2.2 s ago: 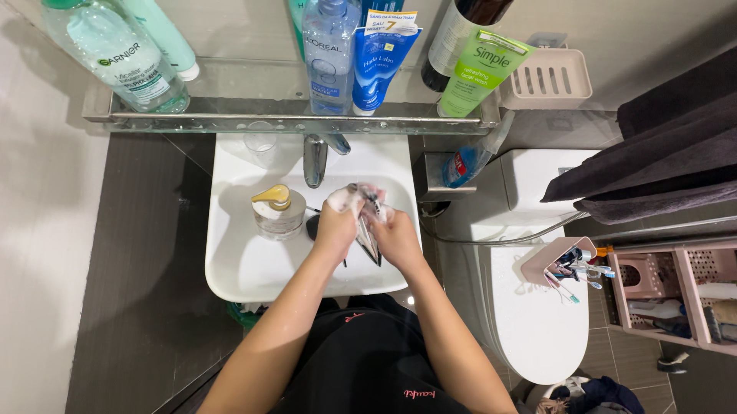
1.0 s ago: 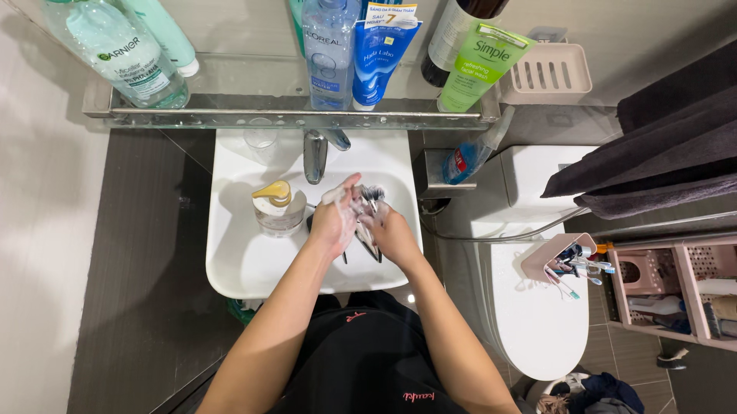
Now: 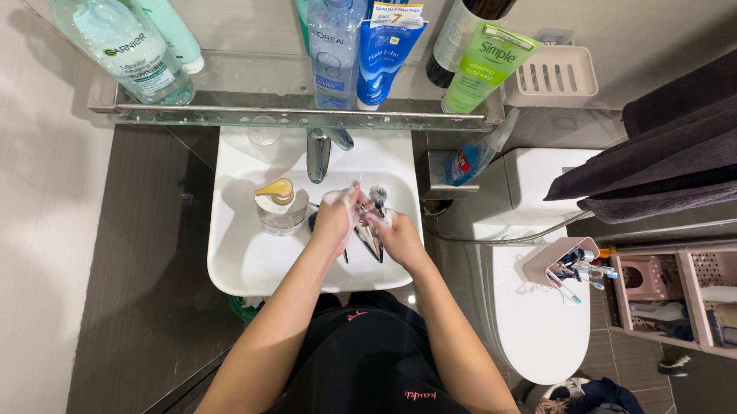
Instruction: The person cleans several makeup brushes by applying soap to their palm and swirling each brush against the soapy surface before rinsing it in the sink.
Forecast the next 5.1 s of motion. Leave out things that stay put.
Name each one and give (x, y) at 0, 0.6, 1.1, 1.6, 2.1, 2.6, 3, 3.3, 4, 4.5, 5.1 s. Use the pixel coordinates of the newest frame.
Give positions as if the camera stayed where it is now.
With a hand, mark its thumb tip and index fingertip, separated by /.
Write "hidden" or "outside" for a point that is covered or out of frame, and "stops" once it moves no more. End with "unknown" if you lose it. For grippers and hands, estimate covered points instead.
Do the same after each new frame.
black-handled makeup brush with small round head: (379, 219) (384, 211) (386, 209) (386, 213) (399, 227) (396, 232) (396, 235) (395, 236) (396, 235) (392, 233) (390, 215)
left hand: (356, 185)/(363, 197) (354, 187)/(364, 196) (364, 191)/(371, 196) (356, 190)/(371, 197) (368, 196)/(375, 200) (362, 190)/(372, 199) (363, 196)/(374, 201) (343, 187)/(361, 193) (367, 194)/(376, 200) (366, 194)/(375, 197) (365, 189)/(377, 194)
right hand: (371, 219)/(367, 227) (377, 213)/(379, 220) (380, 210)/(389, 217) (380, 217)/(382, 220) (378, 215)/(371, 220) (376, 218)/(369, 224) (377, 216)/(370, 224) (376, 217)/(369, 225) (378, 214)/(371, 222) (374, 212)/(371, 221) (376, 212)/(378, 219)

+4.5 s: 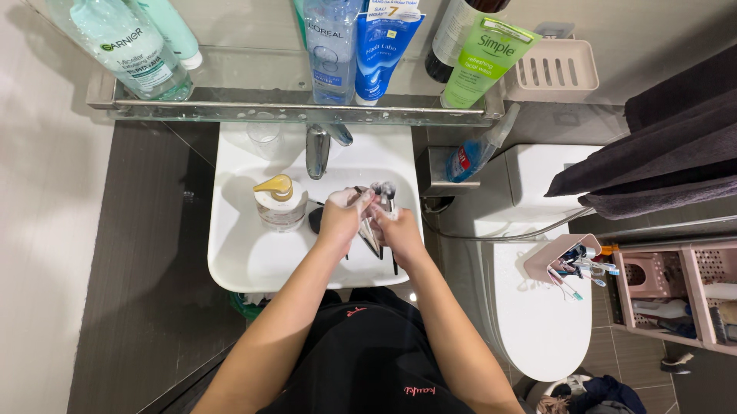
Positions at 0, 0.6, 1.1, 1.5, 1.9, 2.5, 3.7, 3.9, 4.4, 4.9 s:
black-handled makeup brush with small round head: (391, 230) (390, 212) (393, 213) (391, 214) (401, 211) (369, 214) (377, 230) (382, 235) (373, 232) (366, 229)
left hand: (366, 191)/(374, 194) (364, 185)/(376, 191) (365, 188)/(376, 189) (361, 190)/(371, 189) (344, 184)/(357, 185) (370, 196)/(376, 195) (347, 181)/(363, 193) (365, 193)/(373, 200) (351, 189)/(367, 190) (334, 186)/(359, 192)
right hand: (374, 209)/(370, 218) (376, 209)/(378, 216) (378, 211)/(380, 217) (378, 211)/(377, 209) (385, 199)/(385, 210) (366, 212)/(370, 211) (368, 209)/(360, 224) (370, 205)/(367, 221) (364, 214)/(358, 218) (363, 222)/(355, 215)

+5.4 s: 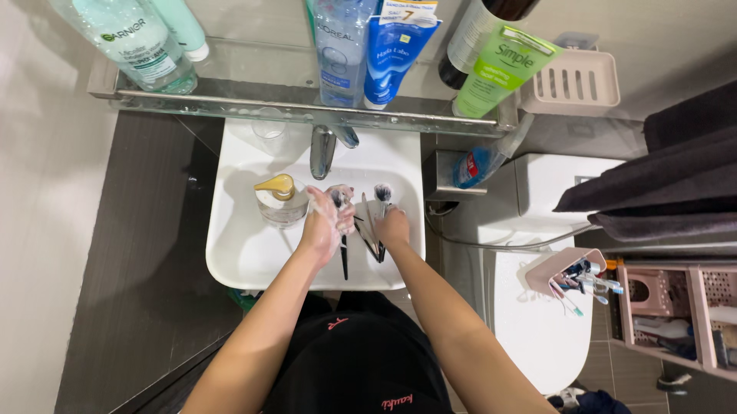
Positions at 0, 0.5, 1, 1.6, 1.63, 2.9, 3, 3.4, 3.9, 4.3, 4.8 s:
black-handled makeup brush with small round head: (342, 235) (335, 234) (374, 215) (413, 203) (410, 203) (403, 208) (407, 191) (403, 214) (409, 189) (394, 206) (394, 196)
black-handled fluffy makeup brush: (382, 219) (383, 220) (389, 217) (427, 213) (423, 214) (415, 214) (419, 199) (414, 219) (415, 189) (399, 206) (398, 197)
left hand: (314, 185)/(345, 201) (324, 179)/(348, 203) (335, 164)/(342, 173) (344, 177)/(379, 177) (345, 177)/(381, 176) (355, 179)/(402, 192) (355, 177)/(400, 189) (353, 173)/(402, 188) (350, 175)/(394, 186) (349, 175)/(389, 184) (348, 179)/(382, 189)
right hand: (377, 217)/(388, 212) (380, 214)/(383, 211) (428, 218)/(422, 197) (410, 188)/(402, 192) (404, 193)/(398, 198) (396, 210)/(398, 214) (400, 182)/(402, 179) (387, 218)/(383, 220) (403, 179)/(404, 177) (380, 211)/(375, 213) (382, 189)/(380, 185)

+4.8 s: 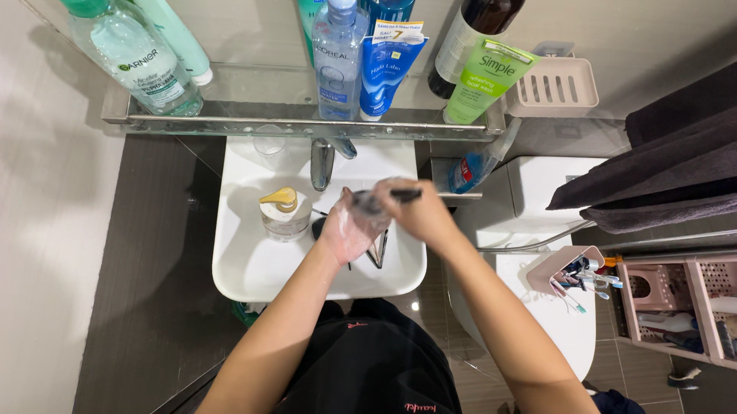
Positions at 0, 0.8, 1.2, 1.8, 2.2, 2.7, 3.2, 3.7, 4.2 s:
black-handled makeup brush with small round head: (388, 200) (394, 197) (389, 217) (400, 223) (387, 224) stops
black-handled fluffy makeup brush: (390, 198) (397, 194) (391, 212) (401, 221) (380, 223) stops
slim makeup brush with pale bristles: (374, 240) (374, 240) (374, 240) (374, 240) (374, 240) (368, 218) (331, 229) (274, 253) (170, 262)
left hand: (344, 186)/(377, 195) (343, 193)/(380, 202) (346, 192)/(385, 201) (352, 208)/(365, 207) (336, 230)/(339, 228) (327, 236)/(333, 236) (341, 198)/(352, 212) (336, 207)/(346, 211) (248, 217)/(249, 203)
right hand: (375, 192)/(374, 189) (389, 194)/(388, 194) (375, 213)/(372, 216) (405, 233)/(395, 230) (385, 249)/(381, 243) (365, 247)/(365, 238) (361, 246)/(359, 250) (349, 227)/(344, 251) (258, 204)/(260, 185)

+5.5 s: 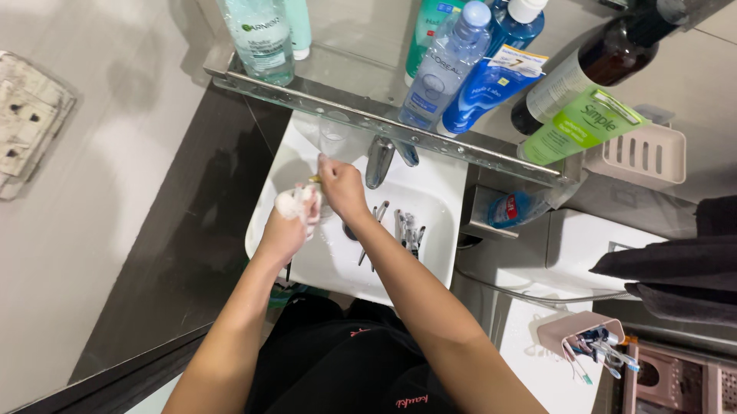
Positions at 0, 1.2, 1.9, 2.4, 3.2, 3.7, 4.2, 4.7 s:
slim makeup brush with pale bristles: (294, 233) (459, 250) (453, 247) (451, 247) (441, 248) (440, 241) (443, 248) (449, 264)
left hand: (313, 188)/(314, 211) (464, 218)/(474, 216) (452, 220)/(460, 230) (460, 221)/(466, 231) (450, 221)/(447, 235) (444, 210)/(446, 228) (438, 212)/(445, 220) (436, 215)/(442, 225)
right hand: (323, 157)/(324, 177) (457, 249)/(449, 241) (446, 245)/(444, 240) (440, 250)/(440, 245) (437, 245)/(430, 244) (434, 241)/(423, 248) (435, 242)/(429, 243) (442, 243)/(431, 251)

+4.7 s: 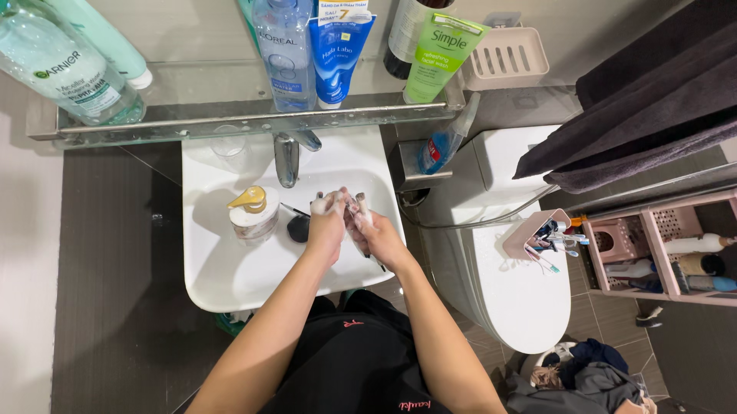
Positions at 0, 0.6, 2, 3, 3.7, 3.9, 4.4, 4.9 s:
slim makeup brush with pale bristles: (365, 233) (357, 232) (350, 231) (343, 228) (339, 220) stops
left hand: (342, 193)/(353, 200) (328, 197)/(339, 200) (321, 190)/(338, 192) (315, 192)/(325, 199) (320, 193)/(335, 192) (327, 195)/(339, 191) (334, 201)/(341, 193) (323, 195)/(340, 197)
right hand: (358, 216)/(352, 228) (344, 214)/(341, 208) (343, 209)/(339, 222) (337, 214)/(326, 219) (334, 215)/(335, 207) stops

